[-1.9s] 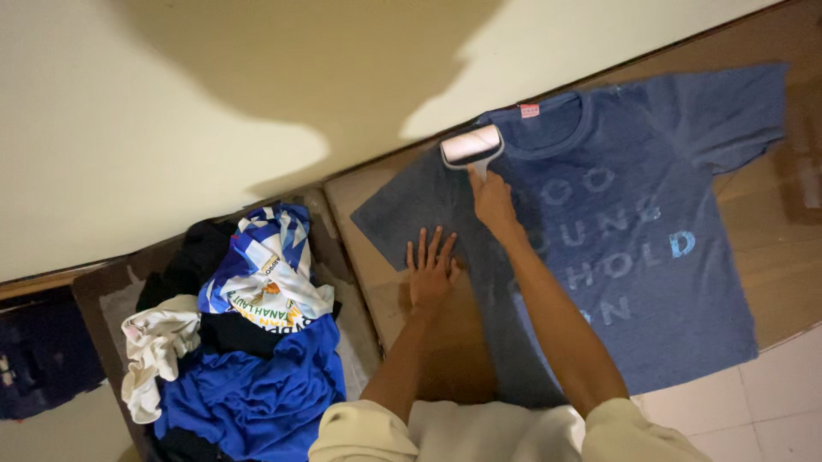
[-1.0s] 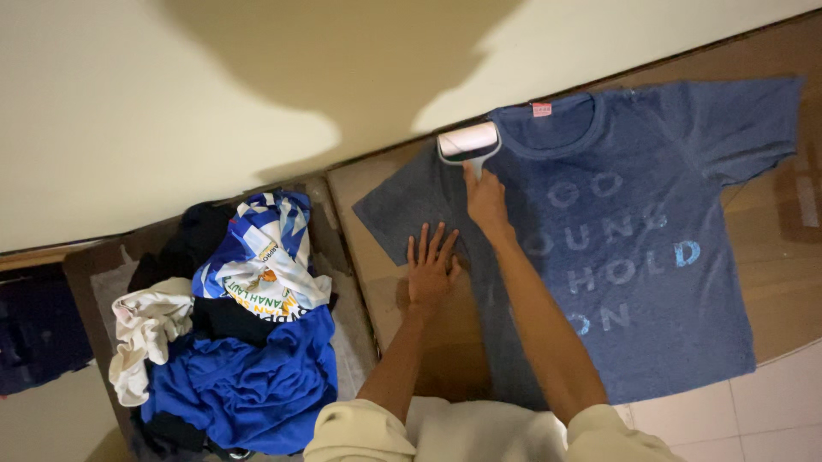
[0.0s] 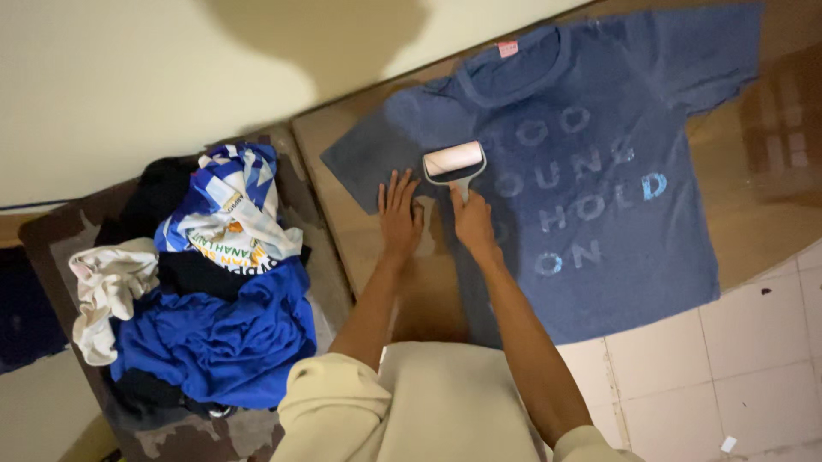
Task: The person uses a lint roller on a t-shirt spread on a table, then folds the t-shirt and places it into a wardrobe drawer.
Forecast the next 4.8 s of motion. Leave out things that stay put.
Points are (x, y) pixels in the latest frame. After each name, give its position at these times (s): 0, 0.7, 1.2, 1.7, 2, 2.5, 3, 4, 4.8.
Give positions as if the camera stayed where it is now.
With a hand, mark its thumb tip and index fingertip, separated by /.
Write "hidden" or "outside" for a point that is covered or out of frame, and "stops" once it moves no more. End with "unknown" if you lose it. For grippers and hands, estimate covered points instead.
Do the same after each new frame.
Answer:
lint roller with grey handle: (455, 167) (490, 227) (522, 269) (536, 321) (541, 345) (528, 276) (466, 189) (413, 124) (408, 113)
left hand: (413, 201)/(416, 178) (438, 208)/(437, 180) (470, 263)/(483, 238) (493, 316)/(511, 297) (490, 321)/(505, 301) (455, 277)/(459, 252) (407, 186)/(396, 160) (396, 195)/(380, 166) (395, 195)/(373, 165)
right hand: (455, 188)/(460, 194) (491, 248)/(493, 256) (522, 289)/(524, 296) (536, 346)/(540, 346) (543, 366)/(545, 371) (531, 304)/(538, 292) (469, 214)/(480, 208) (416, 146)/(427, 149) (415, 138)/(435, 128)

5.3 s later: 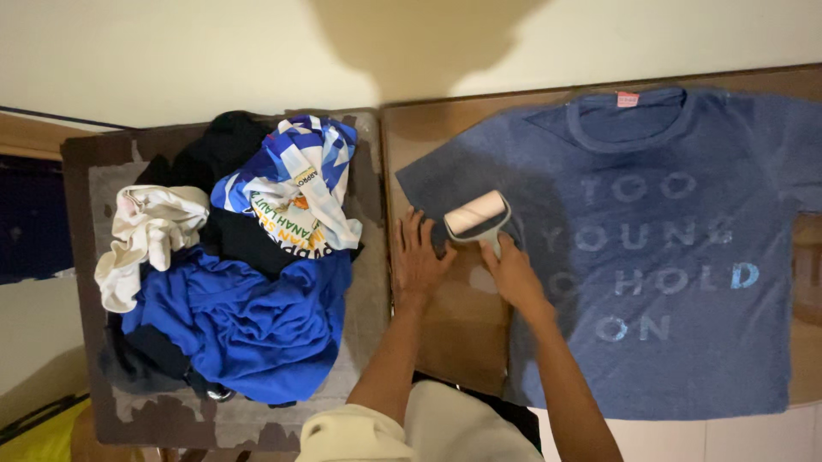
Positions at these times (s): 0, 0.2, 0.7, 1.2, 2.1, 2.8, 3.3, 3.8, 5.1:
lint roller with grey handle: (479, 219) (466, 196) (445, 144) (469, 232) (438, 188) (438, 168) (474, 216) (455, 150) (645, 280)
left hand: (450, 243)/(430, 220) (446, 242)/(430, 224) (442, 241)/(430, 226) (423, 243)/(417, 225) (446, 238)/(421, 230) (440, 240)/(433, 225) (440, 241)/(431, 225) (440, 240)/(432, 226) (526, 291)/(530, 277)
right hand: (485, 241)/(493, 240) (470, 216)/(474, 217) (447, 165)/(459, 172) (481, 254)/(494, 258) (444, 206)/(459, 210) (438, 198)/(447, 200) (476, 240)/(483, 237) (454, 172)/(462, 180) (638, 308)/(615, 316)

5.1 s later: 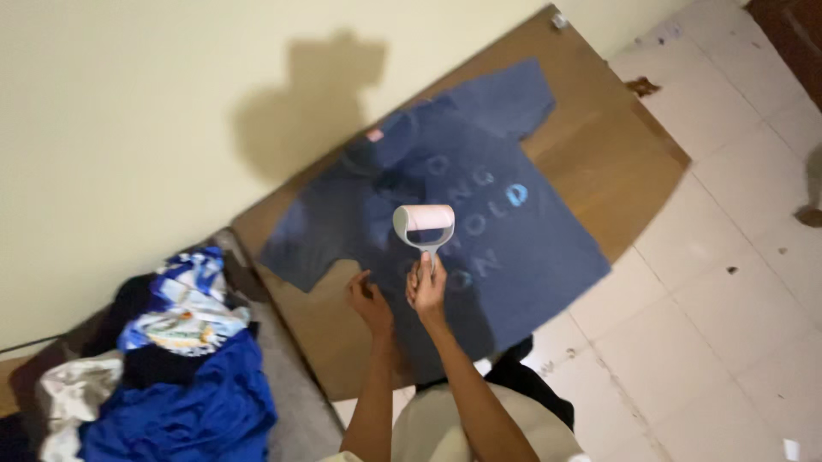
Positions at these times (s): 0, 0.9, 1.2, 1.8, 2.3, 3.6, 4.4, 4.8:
lint roller with grey handle: (425, 231) (644, 190) (628, 155) (628, 111) (659, 103) stops
grey-blue t-shirt with lettering: (450, 231) (450, 231) (450, 231) (445, 211) (474, 236) (463, 254) (458, 252) (492, 256)
left hand: (372, 285)/(368, 272) (521, 242)/(522, 227) (527, 189)/(524, 173) (523, 141)/(522, 124) (576, 235)/(576, 221) (502, 228)/(492, 218) (480, 179)/(460, 180) (491, 213)/(481, 201)
right hand: (428, 255)/(418, 271) (634, 216)/(635, 217) (625, 179)/(636, 171) (623, 139)/(641, 123) (586, 179)/(594, 155) (532, 223)/(538, 204) (550, 261)/(545, 256) (549, 187)/(533, 200)

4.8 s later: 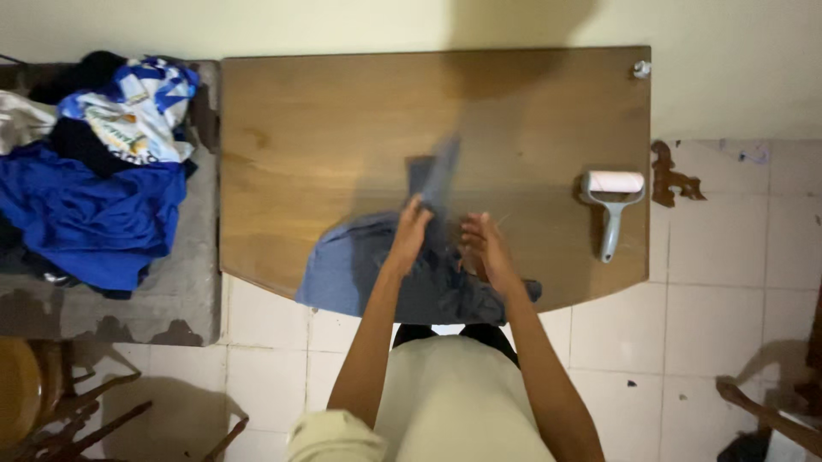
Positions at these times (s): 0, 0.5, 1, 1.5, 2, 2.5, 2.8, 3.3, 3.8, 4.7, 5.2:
grey-blue t-shirt with lettering: (411, 257) (390, 275) (373, 279) (358, 293) (367, 339) (359, 392) (353, 410) (367, 356) (399, 256) (413, 244) (413, 244)
left hand: (428, 217)/(426, 202) (389, 251)/(379, 234) (307, 243)/(322, 239) (240, 247)/(256, 239) (253, 305)/(266, 290) (227, 389)/(237, 366) (187, 419)/(200, 395) (163, 340)/(172, 322) (213, 162)/(222, 151) (316, 187)/(304, 164) (285, 148)/(263, 137)
right hand: (484, 222)/(468, 226) (404, 234)/(400, 224) (389, 271)/(382, 248) (412, 300)/(421, 279) (438, 387)/(461, 363) (472, 413)/(486, 395) (496, 407)/(506, 387) (570, 342)/(573, 324) (555, 166)/(556, 154) (502, 169)/(532, 150) (510, 165)/(541, 148)

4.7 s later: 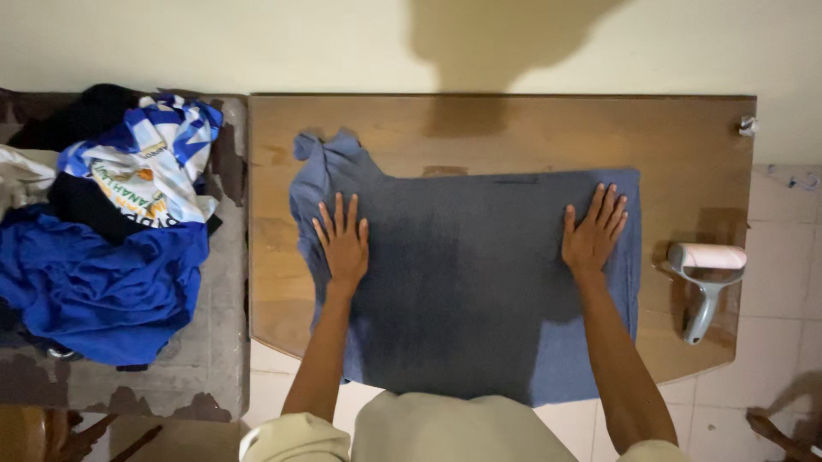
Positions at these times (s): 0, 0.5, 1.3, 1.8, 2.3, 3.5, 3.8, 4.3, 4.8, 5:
left hand: (367, 223)/(354, 198) (332, 179)/(307, 165) (351, 150)/(343, 123) (378, 149)/(358, 120) (332, 160)/(320, 138) (312, 340)/(292, 339) (307, 350)/(301, 346) (300, 354)/(277, 346) (327, 335)/(326, 321) (334, 296)/(334, 283)
right hand: (570, 207)/(604, 186) (578, 202)/(613, 185) (577, 197)/(612, 179) (572, 197)/(608, 179) (584, 203)/(617, 181) (549, 320)/(577, 302) (554, 341)/(590, 329) (562, 349)/(600, 339) (565, 332)/(570, 325) (564, 296)/(566, 289)

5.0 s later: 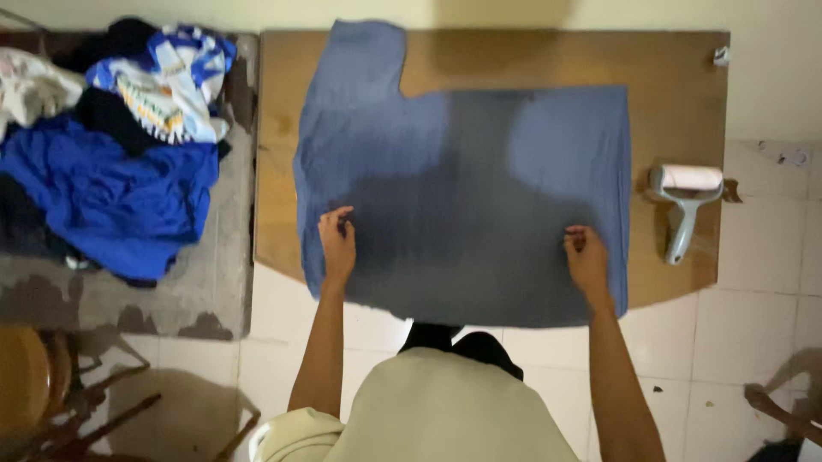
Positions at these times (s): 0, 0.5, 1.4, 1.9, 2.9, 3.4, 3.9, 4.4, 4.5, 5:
grey-blue t-shirt with lettering: (462, 203) (462, 203) (462, 206) (459, 235) (467, 243) (463, 250) (469, 249) (469, 249) (466, 247) (461, 243)
left hand: (349, 224)/(350, 210) (381, 87)/(375, 59) (345, 110)/(333, 102) (317, 207)/(326, 198) (326, 228)/(317, 222) (324, 257)/(309, 254) (415, 221)/(411, 203) (411, 220)/(410, 206) (405, 220)/(404, 203) (328, 204)/(319, 193)
right hand: (568, 236)/(570, 230) (611, 124)/(623, 118) (630, 135)/(630, 138) (601, 179)/(618, 177) (612, 180)/(613, 173) (604, 198)/(612, 194) (611, 195)/(617, 193) (612, 212)/(620, 213) (618, 209)/(633, 208) (504, 208)/(511, 208)

